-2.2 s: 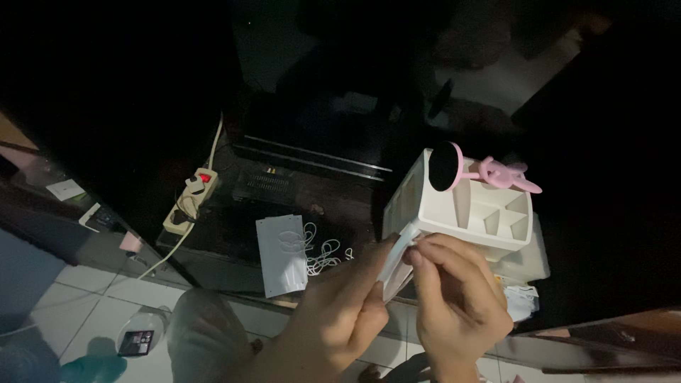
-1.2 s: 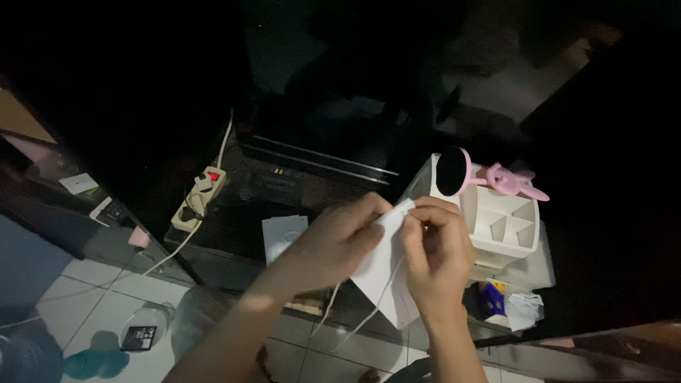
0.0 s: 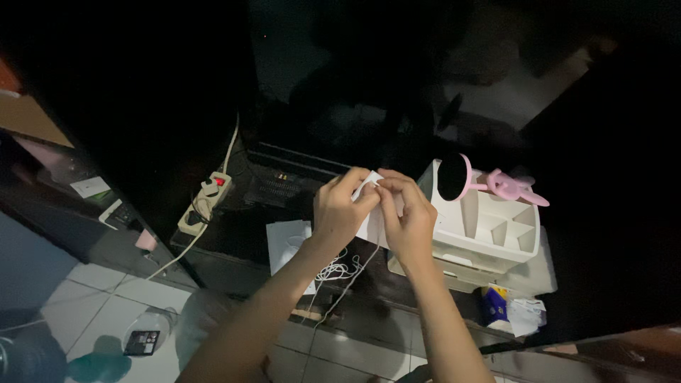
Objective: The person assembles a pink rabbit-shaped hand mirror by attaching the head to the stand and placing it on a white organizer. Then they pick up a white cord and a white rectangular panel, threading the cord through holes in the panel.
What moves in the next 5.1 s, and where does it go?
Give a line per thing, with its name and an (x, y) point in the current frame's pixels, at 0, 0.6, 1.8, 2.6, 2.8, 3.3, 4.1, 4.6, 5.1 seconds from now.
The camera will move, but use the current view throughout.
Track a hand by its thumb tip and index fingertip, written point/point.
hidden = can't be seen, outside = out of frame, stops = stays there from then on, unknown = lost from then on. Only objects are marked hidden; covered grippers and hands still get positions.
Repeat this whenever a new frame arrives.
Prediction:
white rectangular panel with holes: (373, 220) (381, 222) (381, 235) (383, 253) (389, 253) (388, 257) (383, 261) (384, 259) (391, 254)
white cord: (356, 271) (357, 273) (361, 281) (364, 282) (365, 282) (365, 285) (369, 300) (373, 296) (370, 286)
left hand: (374, 182)/(374, 181) (368, 190)/(369, 181) (367, 205)/(369, 194) (366, 217)/(364, 205) (366, 215)/(365, 208) (365, 216)/(363, 209) (371, 212)/(378, 212) (370, 205)/(377, 209) (379, 214)/(382, 203)
right hand: (381, 188)/(382, 181) (375, 193)/(379, 188) (375, 205)/(378, 202) (373, 217)/(373, 211) (370, 220)/(371, 212) (369, 221)/(370, 215) (386, 218)/(386, 212) (389, 214)/(389, 209) (388, 214)/(388, 206)

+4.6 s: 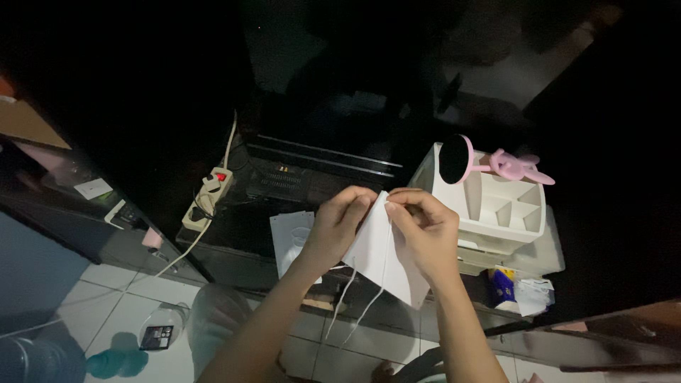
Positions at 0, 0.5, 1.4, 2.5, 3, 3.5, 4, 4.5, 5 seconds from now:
white cord: (378, 292) (374, 283) (372, 279) (367, 274) stops
left hand: (370, 198)/(378, 202) (379, 207)/(383, 196) (376, 205)/(379, 200) (376, 209)/(373, 197) stops

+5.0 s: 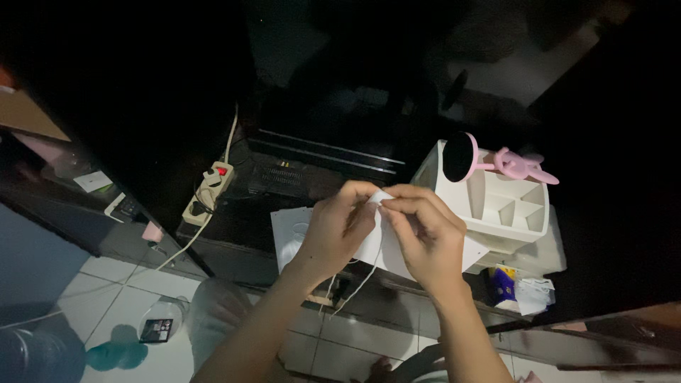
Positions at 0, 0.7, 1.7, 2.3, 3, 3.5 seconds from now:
white rectangular panel with holes: (396, 245) (394, 244) (394, 248) (411, 269) (417, 279) (421, 285)
white cord: (370, 272) (364, 269) (368, 273) (413, 276) (429, 280) (434, 284)
left hand: (379, 208)/(377, 196) (386, 212)/(377, 200) (380, 211)/(373, 203) (412, 219)/(423, 206) (424, 223)/(430, 213) (421, 225)/(423, 216)
right hand: (388, 209)/(388, 201) (386, 213)/(384, 207) (386, 215)/(385, 207) (426, 203)/(429, 203) (429, 215)/(426, 213) (415, 218)/(416, 221)

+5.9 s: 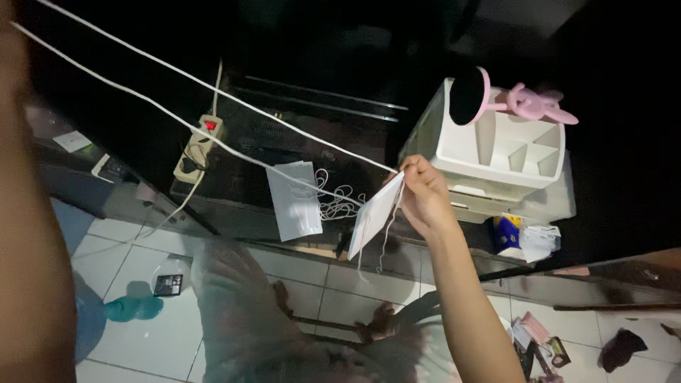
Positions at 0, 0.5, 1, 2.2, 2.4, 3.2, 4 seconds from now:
white rectangular panel with holes: (376, 215) (358, 196) (345, 116) (292, 176) (303, 183) (285, 146) (324, 192)
white cord: (229, 122) (364, 216) (351, 249) (374, 74) (301, 91) (253, 200) (278, 202)
white cord: (336, 200) (336, 200) (336, 200) (336, 200) (336, 200) (336, 200) (379, 194)
right hand: (411, 164)/(404, 168) (373, 145)/(369, 144) (358, 233)/(375, 189) outside outside (375, 191)/(383, 191) (444, 134)/(440, 144)

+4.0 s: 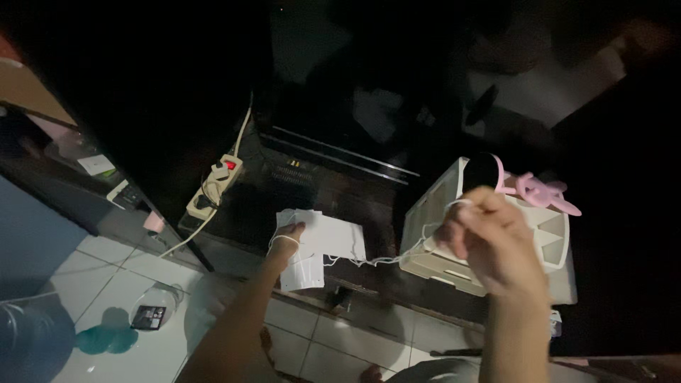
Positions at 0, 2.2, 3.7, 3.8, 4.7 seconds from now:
white cord: (281, 240) (274, 260) stops
white cord: (399, 255) (294, 177) (323, 115) (322, 122) (357, 255)
right hand: (464, 210)/(459, 217) (382, 169)/(382, 195) (414, 227)/(410, 245) (412, 231)/(409, 249) (407, 198)/(383, 196)

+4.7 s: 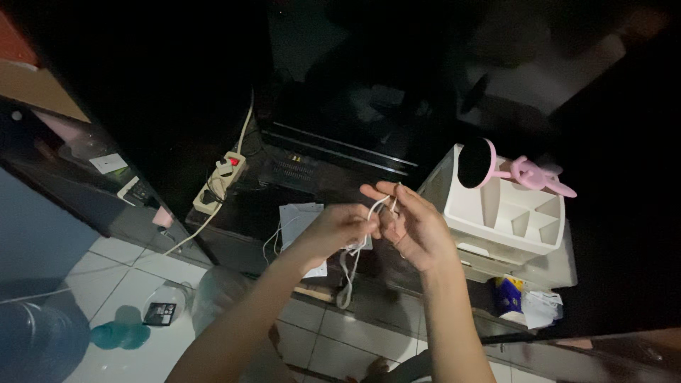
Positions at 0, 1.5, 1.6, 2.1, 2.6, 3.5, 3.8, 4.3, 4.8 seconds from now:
white rectangular panel with holes: (311, 224) (311, 224) (311, 224) (311, 224) (334, 233) (344, 217) (373, 175) (401, 162) (408, 154)
white cord: (271, 245) (271, 245) (271, 245) (271, 245) (271, 245) (271, 245) (339, 228) (335, 197) (340, 198)
white cord: (356, 245) (404, 267) (389, 244) (329, 202) (269, 220) (343, 183) (364, 173) (414, 165) (423, 151)
left hand: (372, 223)/(372, 231) (226, 154)/(230, 149) (234, 159)/(237, 154) (371, 138)/(379, 145) (196, 194)/(206, 186) (242, 222)/(250, 215) (354, 180)/(363, 175) (415, 171)/(417, 170) (420, 163)/(425, 165)
right hand: (404, 187)/(381, 186) (556, 124)/(553, 126) (546, 102)/(546, 102) (374, 131)/(381, 116) (353, 245)/(352, 245) (360, 221)/(363, 222) (382, 195)/(384, 193) (409, 192)/(413, 184) (408, 184)/(416, 175)

